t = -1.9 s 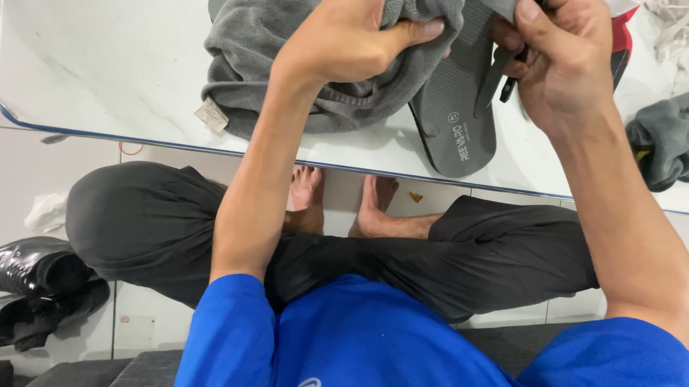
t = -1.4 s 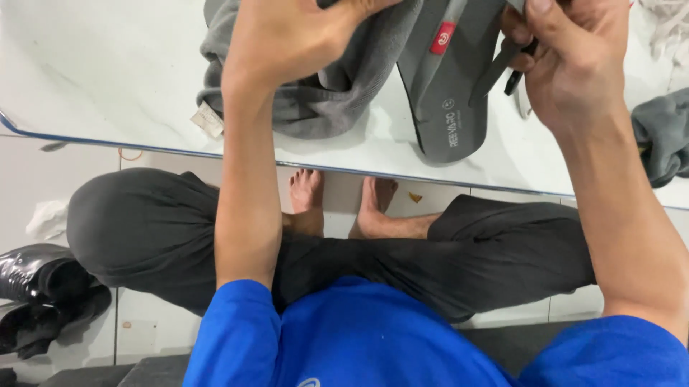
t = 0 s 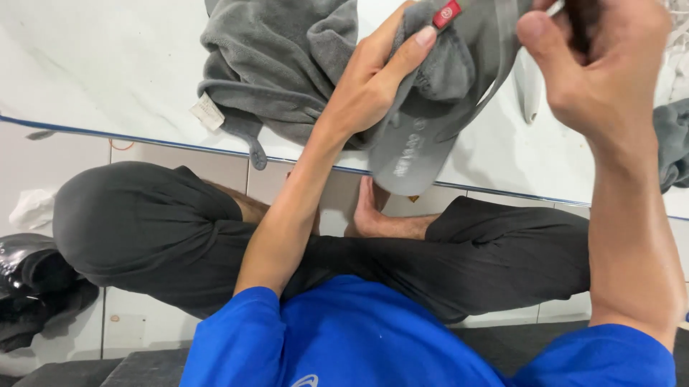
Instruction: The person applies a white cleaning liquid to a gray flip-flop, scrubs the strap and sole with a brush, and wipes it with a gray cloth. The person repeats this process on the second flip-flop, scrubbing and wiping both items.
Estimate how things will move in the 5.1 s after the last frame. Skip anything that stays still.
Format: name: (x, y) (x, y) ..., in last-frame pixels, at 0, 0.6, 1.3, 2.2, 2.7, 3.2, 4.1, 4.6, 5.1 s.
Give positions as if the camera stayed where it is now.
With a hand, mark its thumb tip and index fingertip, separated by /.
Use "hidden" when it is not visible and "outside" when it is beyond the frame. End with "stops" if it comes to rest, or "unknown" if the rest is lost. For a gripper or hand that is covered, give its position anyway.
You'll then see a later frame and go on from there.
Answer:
gray flip-flop: (458, 70) (457, 92) (449, 107) (449, 108) (445, 111) (450, 101) (452, 65) (460, 60) (454, 59)
gray cloth: (296, 59) (293, 71) (287, 71) (292, 67) (290, 67) (279, 61) (305, 56) (294, 48) (288, 53)
small black brush: (576, 24) (519, 44) (488, 64) (491, 54) (468, 80) (527, 3) (526, 14) (541, 24) (540, 17)
left hand: (426, 43)/(440, 8) (433, 65)/(451, 46) (438, 93)/(454, 75) (431, 90)/(443, 79) (432, 89)/(443, 80) (422, 77)/(441, 69) (425, 4)/outside (433, 16)/(443, 1) (440, 41)/(429, 19)
right hand: (534, 20)/(544, 4) (534, 49)/(533, 34) (498, 64)/(492, 60) (518, 48)/(514, 41) (490, 67)/(495, 59) outside (475, 45)/(484, 46) (480, 61)/(487, 54) (482, 58)/(487, 44)

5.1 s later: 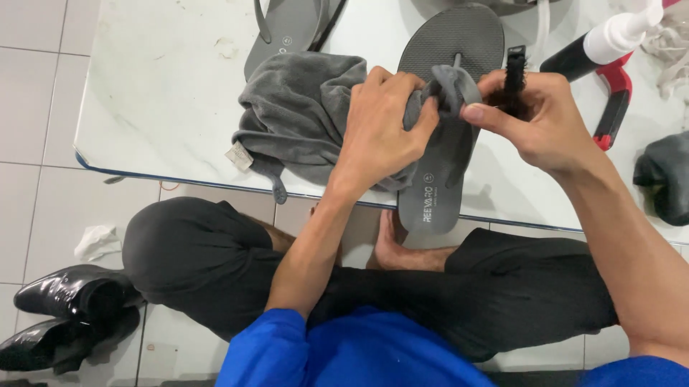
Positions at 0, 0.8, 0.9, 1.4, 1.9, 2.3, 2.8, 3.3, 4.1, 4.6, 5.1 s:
gray flip-flop: (447, 120) (453, 109) (453, 114) (451, 115) (451, 114) (459, 115) (466, 116) (474, 114) (460, 105) (461, 98) (507, 75)
gray cloth: (314, 120) (305, 115) (308, 119) (304, 116) (300, 114) (311, 122) (317, 126) (326, 123) (318, 132) (320, 133) (318, 127)
small black brush: (514, 88) (533, 81) (533, 86) (511, 94) (526, 87) (534, 86) (559, 79) (583, 73) (586, 77) (574, 79) (598, 67)
left hand: (434, 108)/(424, 92) (408, 91)/(412, 73) (413, 103)/(419, 87) (434, 117)/(420, 108) (415, 87)/(417, 88) (397, 72)/(401, 74) (452, 127)/(435, 111) (443, 123)/(426, 70) (443, 134)/(449, 83) (473, 162)/(451, 68) (485, 152)/(452, 60)
right hand: (471, 119)/(473, 109) (483, 115)/(485, 110) (484, 118)/(485, 114) (473, 120)/(479, 109) (484, 118)/(489, 111) (498, 116)/(495, 110) (530, 91)/(520, 90) (552, 85)/(542, 95) (522, 95)/(529, 78) (530, 88)/(511, 80) (569, 80)/(532, 78)

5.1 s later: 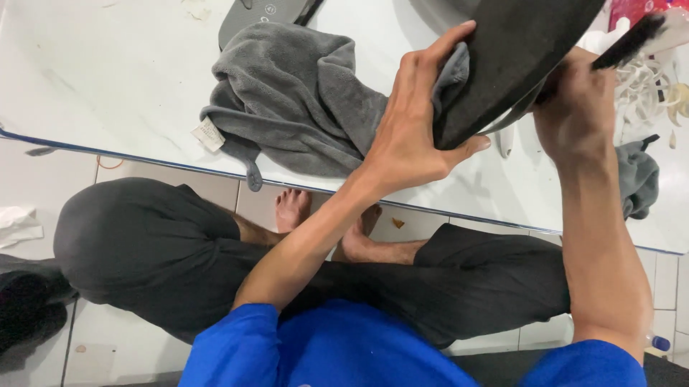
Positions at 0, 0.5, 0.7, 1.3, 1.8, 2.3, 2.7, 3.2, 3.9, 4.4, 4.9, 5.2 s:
gray flip-flop: (511, 59) (476, 73) (470, 80) (467, 87) (472, 85) (509, 89) (486, 81) (428, 53) (435, 52) (428, 29) (407, 40) (430, 34)
gray cloth: (299, 99) (301, 101) (302, 103) (303, 102) (306, 104) (316, 104) (313, 103) (292, 95) (301, 92) (319, 91) (303, 94) (315, 105)
small black brush: (605, 59) (577, 84) (578, 92) (602, 110) (595, 86) (596, 57) (573, 27) (557, 62) (502, 29) (497, 23) outside (485, 25)
left hand: (475, 140)/(462, 34) (474, 144)/(461, 34) (460, 146)/(461, 75) (405, 100)/(432, 95) (405, 93)/(435, 94) (470, 119)/(443, 110) (437, 79)/(443, 77) (380, 43)/(398, 37) (359, 11)/(390, 29) (400, 32)/(406, 25) (384, 24)/(376, 12) (404, 49)/(403, 30)
right hand: (576, 70)/(533, 65) (526, 96)/(509, 91) (529, 106)/(512, 100) (523, 109)/(507, 103) (523, 95)/(518, 91) (548, 63)/(532, 73) (510, 75)/(499, 69) (546, 50)/(541, 29) (498, 59)/(517, 15) (490, 55)/(501, 45) (462, 30)/(483, 40) (424, 134)/(462, 22)

